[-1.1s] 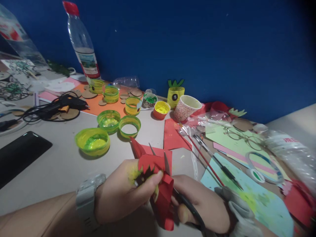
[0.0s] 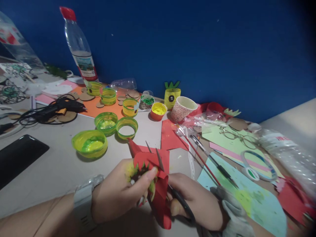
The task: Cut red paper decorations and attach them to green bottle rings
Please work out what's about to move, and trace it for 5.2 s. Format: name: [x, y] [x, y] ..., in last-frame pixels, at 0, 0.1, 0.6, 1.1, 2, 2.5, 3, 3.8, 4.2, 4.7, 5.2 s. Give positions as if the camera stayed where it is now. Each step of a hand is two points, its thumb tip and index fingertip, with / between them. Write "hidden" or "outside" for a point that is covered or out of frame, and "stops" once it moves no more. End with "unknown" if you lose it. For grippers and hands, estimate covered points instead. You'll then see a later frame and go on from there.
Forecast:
black-handled scissors: [169, 187] [169, 187] [169, 186] [170, 186] [170, 188] [170, 189] [175, 182] [181, 189] [188, 182] [185, 195] [182, 212]
large red paper sheet: [159, 187] [159, 187] [159, 186] [159, 187] [159, 186] [160, 187] [163, 184] [161, 146] [157, 144] [154, 146] [159, 145]
small red paper cutout: hidden hidden hidden hidden hidden hidden [148, 159] [148, 168] [150, 170] [149, 157] [145, 149]
left hand: [157, 167]/[154, 190] [158, 167]/[153, 190] [157, 167]/[153, 193] [158, 167]/[157, 189] [155, 167]/[153, 182] [154, 164]/[149, 178] [151, 164]/[154, 176] [154, 162]/[154, 181] [161, 167]/[156, 176] [155, 152]/[158, 167] [144, 144]/[151, 146]
right hand: [173, 213]/[169, 200] [170, 211]/[167, 200] [168, 208]/[164, 200] [169, 205]/[161, 200] [173, 217]/[172, 203] [173, 219]/[169, 203] [163, 212]/[168, 191] [172, 183]/[161, 182] [178, 167]/[173, 159] unknown

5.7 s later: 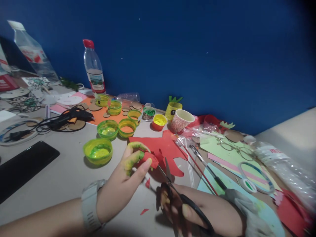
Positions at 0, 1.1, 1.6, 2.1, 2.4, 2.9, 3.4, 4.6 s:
black-handled scissors: [174, 188] [171, 195] [170, 193] [169, 190] [168, 188] [168, 189] [167, 188] [167, 192]
small red paper cutout: [150, 161] [151, 175] [151, 175] [150, 175] [149, 173] stops
left hand: [150, 157]/[156, 153] [158, 174]/[158, 187] [158, 175]/[159, 187] [156, 173]/[151, 187] [157, 172]/[152, 184] [155, 171]/[153, 184] [154, 170]/[148, 185] [154, 169]/[152, 181]
right hand: [180, 206]/[169, 213] [175, 225]/[161, 223] [178, 222]/[165, 224] [174, 216]/[166, 219] [172, 212]/[168, 216] [172, 212]/[170, 215] [166, 215]/[170, 215] [167, 216]/[169, 214]

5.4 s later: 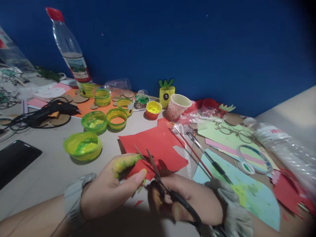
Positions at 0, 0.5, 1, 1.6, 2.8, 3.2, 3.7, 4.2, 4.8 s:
small red paper cutout: [141, 170] [141, 171] [142, 173] [141, 171] [141, 170] [141, 171] [144, 174] [146, 175] [141, 170]
left hand: [146, 169]/[147, 177] [146, 171]/[151, 178] [148, 171]/[149, 180] [146, 170]/[149, 175] [145, 167]/[147, 178] [146, 169]/[147, 183] [147, 171]/[147, 186] [148, 172]/[150, 187] [145, 169]/[147, 182]

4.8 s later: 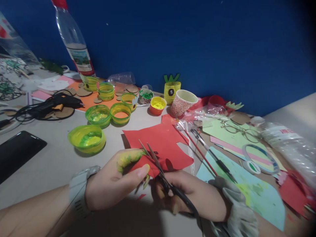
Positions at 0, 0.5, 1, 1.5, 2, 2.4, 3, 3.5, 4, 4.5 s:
black-handled scissors: [165, 181] [165, 181] [163, 179] [163, 180] [163, 180] [165, 178] [167, 177] [167, 173] [172, 159] [183, 161]
small red paper cutout: [145, 165] [143, 164] [140, 163] [139, 163] [138, 164] [141, 161] [144, 157] [150, 159] [146, 165] [150, 173]
left hand: [150, 164]/[152, 177] [150, 161]/[152, 174] [149, 160]/[147, 175] [149, 158]/[152, 166] [148, 158]/[150, 165] [151, 159]/[149, 173] [147, 156]/[146, 166] [149, 154]/[146, 170] [154, 161]/[149, 166] [158, 172]/[154, 186]
right hand: [161, 208]/[168, 204] [158, 205]/[167, 203] [158, 207]/[168, 202] [161, 205]/[167, 201] [154, 205]/[166, 202] [166, 208]/[167, 206] [176, 207]/[165, 203] [171, 198]/[160, 198] [172, 171]/[159, 185] [158, 181]/[165, 179]

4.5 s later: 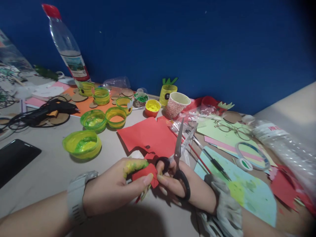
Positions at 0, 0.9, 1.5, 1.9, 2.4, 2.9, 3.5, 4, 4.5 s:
black-handled scissors: [177, 161] [159, 181] [159, 181] [159, 180] [157, 179] [158, 179] stops
small red paper cutout: [146, 175] [138, 164] [139, 164] [138, 164] [136, 164] [138, 162] [135, 162] stops
left hand: [153, 174]/[150, 187] [146, 161]/[143, 174] [146, 162]/[144, 173] [147, 161]/[145, 175] [146, 161]/[146, 172] [145, 161]/[144, 176] [144, 158]/[146, 172] [143, 163]/[145, 174] [142, 159]/[148, 168]
right hand: [153, 182]/[160, 180] [162, 210]/[157, 210] [160, 207]/[159, 208] [157, 204]/[162, 204] [153, 205]/[162, 204] [156, 203]/[161, 200] [157, 208]/[159, 206] [154, 215]/[163, 205] [159, 213]/[157, 204]

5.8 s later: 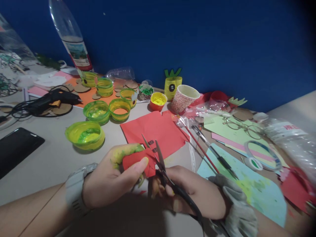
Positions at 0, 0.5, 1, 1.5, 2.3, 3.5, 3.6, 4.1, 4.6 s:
left hand: [147, 159]/[145, 169] [148, 156]/[148, 167] [146, 158]/[150, 169] [146, 159]/[147, 170] [147, 158]/[153, 166] [147, 157]/[150, 165] [147, 158]/[149, 167] [146, 159]/[151, 170] [146, 158]/[149, 168]
right hand: [169, 207]/[160, 202] [163, 211]/[165, 201] [162, 207]/[164, 201] [162, 205]/[160, 203] [161, 207]/[158, 203] [160, 204]/[159, 201] [160, 205]/[159, 201] stops

